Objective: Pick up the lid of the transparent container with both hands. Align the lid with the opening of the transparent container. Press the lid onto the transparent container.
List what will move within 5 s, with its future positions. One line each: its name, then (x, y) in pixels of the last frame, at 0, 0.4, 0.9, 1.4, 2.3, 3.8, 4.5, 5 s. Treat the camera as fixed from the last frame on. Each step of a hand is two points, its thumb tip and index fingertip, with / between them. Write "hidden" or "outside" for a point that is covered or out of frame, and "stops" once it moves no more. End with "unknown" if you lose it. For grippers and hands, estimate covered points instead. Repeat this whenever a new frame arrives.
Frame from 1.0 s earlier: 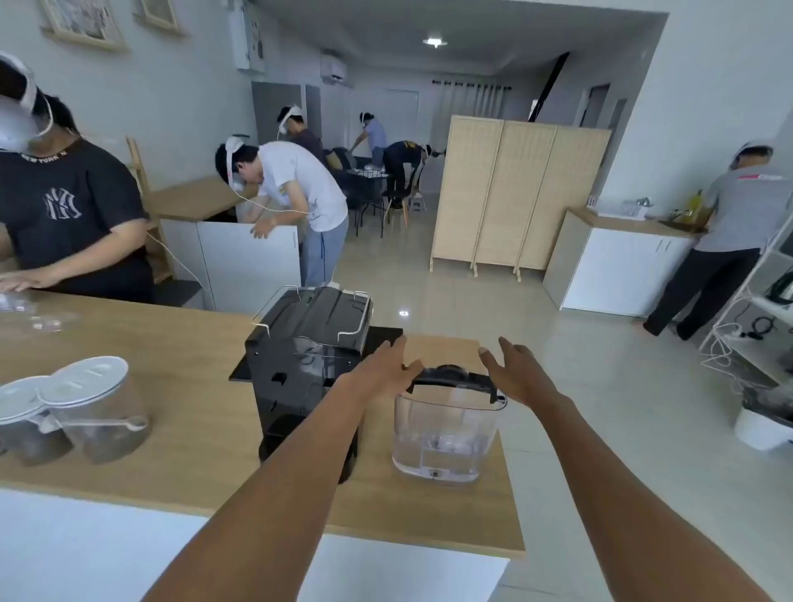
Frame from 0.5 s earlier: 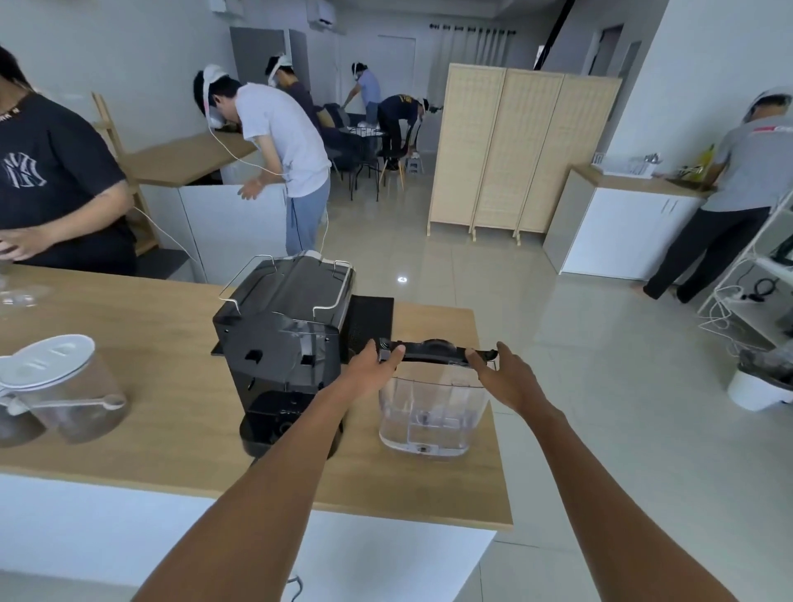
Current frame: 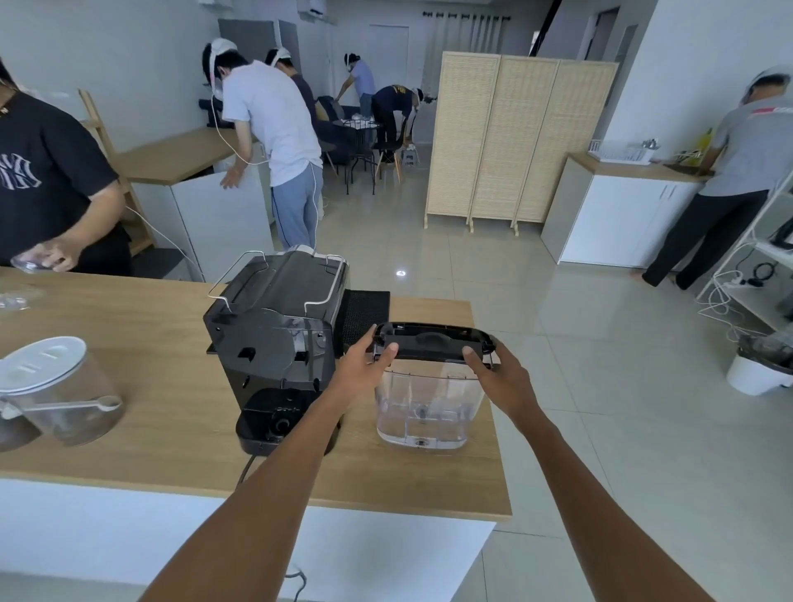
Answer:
transparent water tank with hinged black lid: (428, 393) (426, 391) (427, 390) (427, 392) (429, 393) (407, 390) (293, 382) (261, 376)
left hand: (398, 344)/(374, 324) (398, 349)/(382, 330) (395, 345)/(385, 337) (382, 327)/(388, 321) (386, 359)/(378, 327) (374, 389)/(346, 321) (251, 373)/(219, 309) (221, 362)/(192, 306)
right hand: (466, 347)/(474, 335) (464, 353)/(486, 323) (478, 328)/(485, 317) (474, 329)/(483, 318) (466, 373)/(487, 339) (439, 399)/(470, 330) (327, 386)/(364, 318) (275, 368)/(325, 314)

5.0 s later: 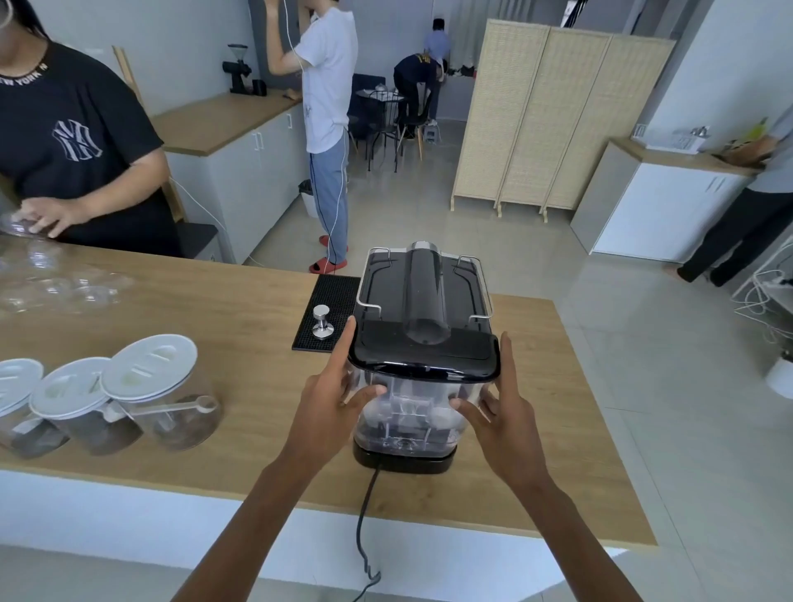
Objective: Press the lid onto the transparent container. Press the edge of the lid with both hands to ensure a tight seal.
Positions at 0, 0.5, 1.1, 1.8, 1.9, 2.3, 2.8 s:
left hand: (383, 380)/(344, 314) (381, 375)/(346, 319) (376, 386)/(345, 328) (356, 476)/(335, 422) (357, 486)/(337, 429) stops
right hand: (454, 393)/(503, 332) (451, 394)/(499, 336) (448, 398)/(500, 342) (447, 482)/(479, 437) (441, 489)/(476, 441) stops

